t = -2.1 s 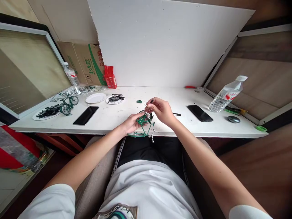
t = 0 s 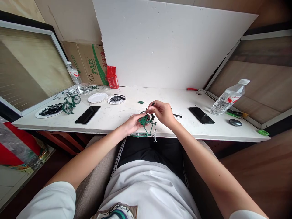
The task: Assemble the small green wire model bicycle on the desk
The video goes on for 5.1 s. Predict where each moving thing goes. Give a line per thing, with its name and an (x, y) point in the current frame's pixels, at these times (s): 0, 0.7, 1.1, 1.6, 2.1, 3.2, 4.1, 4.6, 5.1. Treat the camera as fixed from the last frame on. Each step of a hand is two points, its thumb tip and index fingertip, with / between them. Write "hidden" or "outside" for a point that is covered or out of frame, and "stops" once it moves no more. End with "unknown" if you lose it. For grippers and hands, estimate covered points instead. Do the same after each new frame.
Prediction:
small green model bicycle: (146, 123) (147, 122) (143, 114) (139, 109) (139, 107) (138, 107) (137, 106) (136, 105) (142, 110)
small black-handled screwdriver: (150, 108) (152, 107) (155, 105) (150, 105) (151, 106) (147, 106) (145, 106) (144, 106) (149, 110)
left hand: (146, 114)/(149, 114) (147, 112)/(148, 112) (145, 107)/(144, 105) (143, 107)/(140, 102) (142, 106)/(139, 102) (141, 107)/(139, 101) (140, 107)/(139, 101) (139, 107)/(139, 101) (144, 110)/(145, 105)
right hand: (149, 107)/(149, 110) (149, 107)/(150, 108) (150, 106)/(151, 106) (151, 107)/(151, 108) (149, 108)/(150, 107) (147, 109)/(146, 110) (146, 108)/(145, 110) (146, 104)/(144, 111) (149, 113)/(148, 115)

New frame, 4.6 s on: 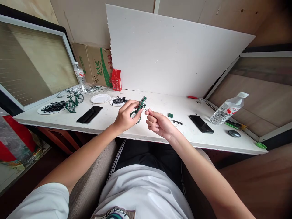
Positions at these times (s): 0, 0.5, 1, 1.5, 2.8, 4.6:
small green model bicycle: (140, 109) (144, 114) (145, 113) (147, 116) (146, 116) (150, 115)
small black-handled screwdriver: (147, 111) (151, 115) (151, 117) (152, 118) (151, 118) hidden
left hand: (142, 111)/(142, 106) (146, 115)/(148, 110) (147, 116)/(148, 111) (148, 117)/(150, 113) stops
right hand: (149, 109)/(147, 116) (151, 118)/(149, 119) (154, 116)/(149, 121) (152, 120)/(151, 121) (152, 121)/(150, 121) unknown

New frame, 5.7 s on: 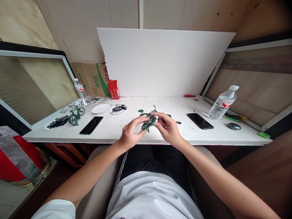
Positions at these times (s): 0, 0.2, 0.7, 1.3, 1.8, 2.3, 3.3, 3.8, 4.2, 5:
small green model bicycle: (149, 120) (149, 120) (151, 123) (150, 123) (147, 121) (145, 112) (147, 111) (146, 113) stops
left hand: (147, 128)/(146, 116) (147, 129)/(146, 116) (149, 128)/(151, 120) (149, 126)/(147, 120) (147, 126)/(151, 120) (143, 126)/(152, 122) (148, 131)/(145, 113) (147, 129)/(144, 116) (147, 130)/(145, 118) (147, 130)/(139, 119)
right hand: (154, 122)/(151, 115) (154, 122)/(152, 116) (153, 123)/(152, 116) (153, 123)/(152, 116) (153, 123)/(151, 119) (153, 121)/(154, 125) (155, 118)/(154, 124) (154, 120)/(155, 126) stops

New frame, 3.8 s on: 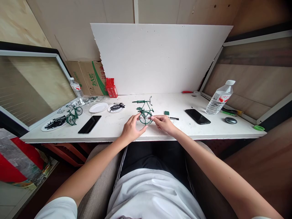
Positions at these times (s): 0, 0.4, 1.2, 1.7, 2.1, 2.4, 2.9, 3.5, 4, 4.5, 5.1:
small green model bicycle: (144, 111) (145, 111) (144, 112) (144, 113) (143, 113) (143, 113) (142, 116) stops
left hand: (146, 126)/(142, 113) (146, 128)/(143, 115) (146, 127)/(137, 117) (146, 127)/(137, 113) (145, 127)/(138, 113) (145, 127)/(139, 114) (144, 122)/(140, 118) (144, 125)/(142, 121) stops

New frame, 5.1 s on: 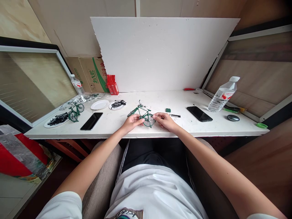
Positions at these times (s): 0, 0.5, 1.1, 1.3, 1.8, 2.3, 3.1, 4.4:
small green model bicycle: (142, 114) (141, 114) (140, 113) (140, 113) (139, 112) (139, 112) (144, 109) (145, 114)
left hand: (145, 120)/(144, 119) (145, 118)/(144, 118) (143, 117)/(142, 117) (143, 117)/(142, 117) (142, 115)/(141, 115) (143, 116)/(141, 115) (142, 120)/(141, 113) (141, 114)/(139, 113)
right hand: (153, 116)/(153, 118) (153, 116)/(152, 117) (153, 117)/(153, 120) (152, 117)/(153, 120) (153, 118)/(153, 114) (152, 118)/(152, 118) (156, 113)/(158, 117) (156, 112)/(158, 115)

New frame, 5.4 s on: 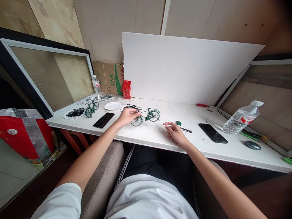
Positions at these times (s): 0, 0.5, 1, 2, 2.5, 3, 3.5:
small green model bicycle: (145, 116) (73, 86) (76, 104) (83, 108) (86, 110) (88, 109) (90, 108)
left hand: (143, 113)/(141, 114) (71, 88)/(71, 90) (75, 104)/(74, 105) unknown

